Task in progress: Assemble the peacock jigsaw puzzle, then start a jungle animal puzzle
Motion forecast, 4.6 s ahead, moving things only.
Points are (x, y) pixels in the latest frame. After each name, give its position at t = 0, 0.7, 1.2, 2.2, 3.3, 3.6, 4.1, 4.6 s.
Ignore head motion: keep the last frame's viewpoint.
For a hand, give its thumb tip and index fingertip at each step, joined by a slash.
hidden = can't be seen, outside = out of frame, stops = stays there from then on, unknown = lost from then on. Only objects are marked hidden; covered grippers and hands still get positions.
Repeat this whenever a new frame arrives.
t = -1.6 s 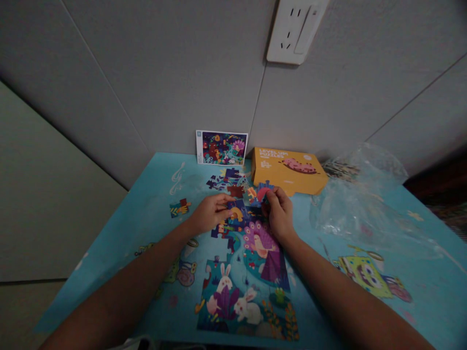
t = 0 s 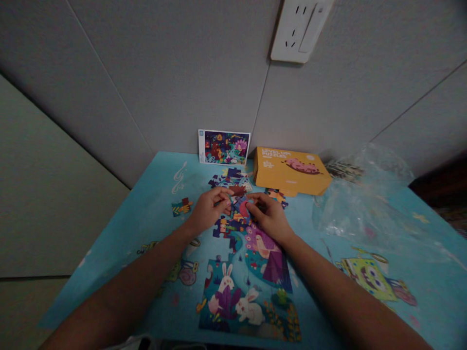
blue puzzle piece with pink patch: (245, 208) (247, 209) (244, 216) (252, 196) (237, 200) (236, 204) (221, 243) (221, 245)
blue puzzle piece with orange arc: (230, 195) (228, 195) (223, 190) (221, 186) (225, 197) (226, 204) hidden hidden
left hand: (232, 204)/(234, 196) (232, 201)/(236, 195) (222, 190)/(222, 184) (214, 193)/(215, 183) (233, 207)/(232, 191) (233, 213)/(233, 203) (230, 222)/(220, 226) (220, 226)/(217, 228)
right hand: (247, 205)/(245, 199) (251, 204)/(250, 193) (246, 212)/(242, 209) (260, 197)/(255, 196) (239, 216)/(242, 197) (239, 219)/(239, 199) (218, 272)/(225, 244) (239, 242)/(229, 240)

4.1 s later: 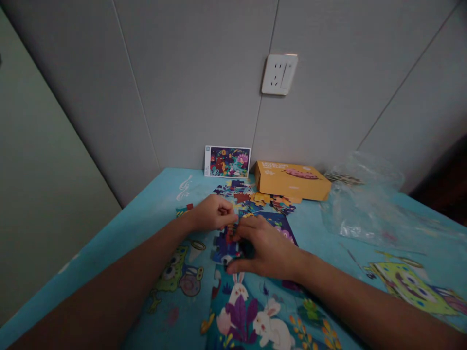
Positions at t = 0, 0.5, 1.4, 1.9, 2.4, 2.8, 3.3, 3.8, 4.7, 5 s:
partly assembled peacock and rabbit puzzle: (263, 291) (263, 291) (263, 291) (263, 291) (263, 291) (263, 291) (263, 291) (263, 291) (262, 275) (263, 279)
left hand: (238, 220)/(227, 226) (227, 228)/(224, 230) (228, 236)/(228, 237) (233, 223)/(228, 227) (232, 216)/(228, 220) (232, 216)/(228, 220) (232, 216)/(227, 220) (232, 216)/(228, 219) (231, 222)/(229, 222) (231, 224)/(229, 223)
right hand: (228, 279)/(233, 247) (249, 237)/(238, 236) (247, 261)/(250, 268) (239, 268)/(236, 269) (239, 270)/(236, 266) (238, 269)/(235, 265) (238, 270)/(237, 268) (255, 264)/(230, 269) (254, 217)/(253, 214) (254, 220)/(253, 215)

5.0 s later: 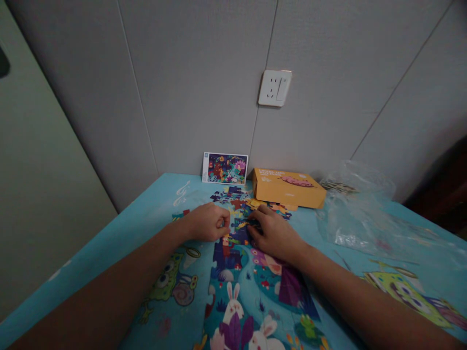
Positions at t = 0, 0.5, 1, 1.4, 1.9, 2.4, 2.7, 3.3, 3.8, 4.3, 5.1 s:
teal puzzle piece with orange leaves: (181, 215) (181, 215) (181, 215) (181, 215) (183, 216) (184, 218) (184, 218) (208, 225) (213, 226) hidden hidden
left hand: (227, 230)/(225, 230) (227, 232)/(224, 231) (225, 230)/(221, 231) (221, 215)/(219, 219) (209, 207)/(203, 207) (212, 215)/(199, 210) (197, 208)/(182, 206) (214, 214)/(197, 218) (220, 220)/(206, 213) (201, 206)/(198, 201) (222, 210)/(226, 200)
right hand: (250, 226)/(249, 222) (249, 226)/(249, 222) (249, 226)/(249, 222) (249, 226)/(249, 222) (249, 226)/(249, 222) (249, 226)/(249, 222) (249, 226)/(249, 223) (249, 226)/(249, 222) (249, 226)/(249, 222) (263, 209)/(264, 207) (263, 210)/(262, 213)

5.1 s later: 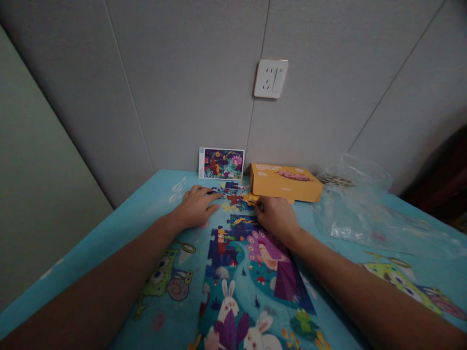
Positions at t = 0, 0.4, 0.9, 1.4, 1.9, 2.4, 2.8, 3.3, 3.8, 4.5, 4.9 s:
navy puzzle piece with pale leaves: (215, 192) (216, 193) (214, 199) (200, 193) (195, 194) stops
left hand: (218, 206)/(222, 196) (220, 206)/(223, 203) (221, 205)/(221, 192) (199, 194)/(198, 190) (230, 216)/(236, 206) (234, 214)/(237, 205) (233, 215)/(237, 200) (233, 214)/(236, 198) (233, 218)/(240, 207) stops
right hand: (259, 205)/(258, 207) (257, 206)/(257, 210) (255, 207)/(256, 211) (257, 207)/(258, 212) (246, 208)/(247, 201) (243, 208)/(242, 202) (251, 210)/(246, 203) (240, 214)/(232, 203) (255, 210)/(246, 199) (259, 200)/(256, 199) (247, 208)/(243, 202)

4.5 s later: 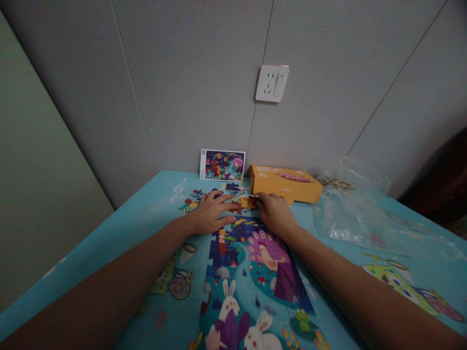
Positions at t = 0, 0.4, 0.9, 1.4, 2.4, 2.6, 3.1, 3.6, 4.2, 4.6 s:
purple puzzle piece with red and yellow: hidden hidden (233, 205) (225, 200) (228, 206) (225, 199) (212, 190) (210, 193) stops
dark puzzle piece with red and orange: (252, 198) (245, 202) (252, 198) (247, 205) (244, 211) (242, 207) (275, 204) (270, 204) (267, 203) hidden
left hand: (235, 219)/(239, 208) (234, 220)/(239, 209) (236, 214)/(238, 200) (225, 196)/(225, 199) (236, 207)/(230, 211) (230, 200)/(227, 200) (212, 189)/(208, 183) (211, 192)/(207, 184) (237, 217)/(242, 218) (237, 220)/(242, 221)
right hand: (259, 201)/(256, 201) (247, 210)/(244, 203) (257, 196)/(258, 202) (249, 207)/(246, 205) (240, 211)/(242, 210) (246, 203)/(250, 202) (270, 207)/(283, 205) (263, 209)/(274, 207) (264, 201)/(272, 204) (267, 204)/(278, 208)

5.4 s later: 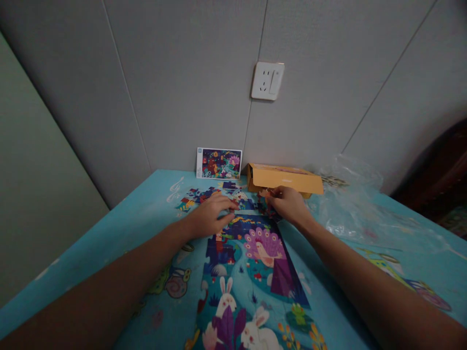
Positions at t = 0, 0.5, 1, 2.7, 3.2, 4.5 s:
orange and red puzzle piece: (266, 194) (234, 195) (222, 196) (216, 192) (227, 207) (225, 201)
dark blue patterned puzzle piece: (271, 207) (253, 208) (241, 205) (287, 177) (242, 211) (247, 205)
left hand: (235, 216)/(240, 213) (235, 201)/(234, 201) (233, 201)/(229, 194) (226, 195)/(221, 188) (240, 219)/(240, 206) (236, 207)/(228, 194)
right hand: (268, 196)/(269, 200) (248, 199)/(245, 196) (238, 210)/(244, 207) (295, 173)/(289, 173) (238, 214)/(243, 219) (245, 204)/(251, 209)

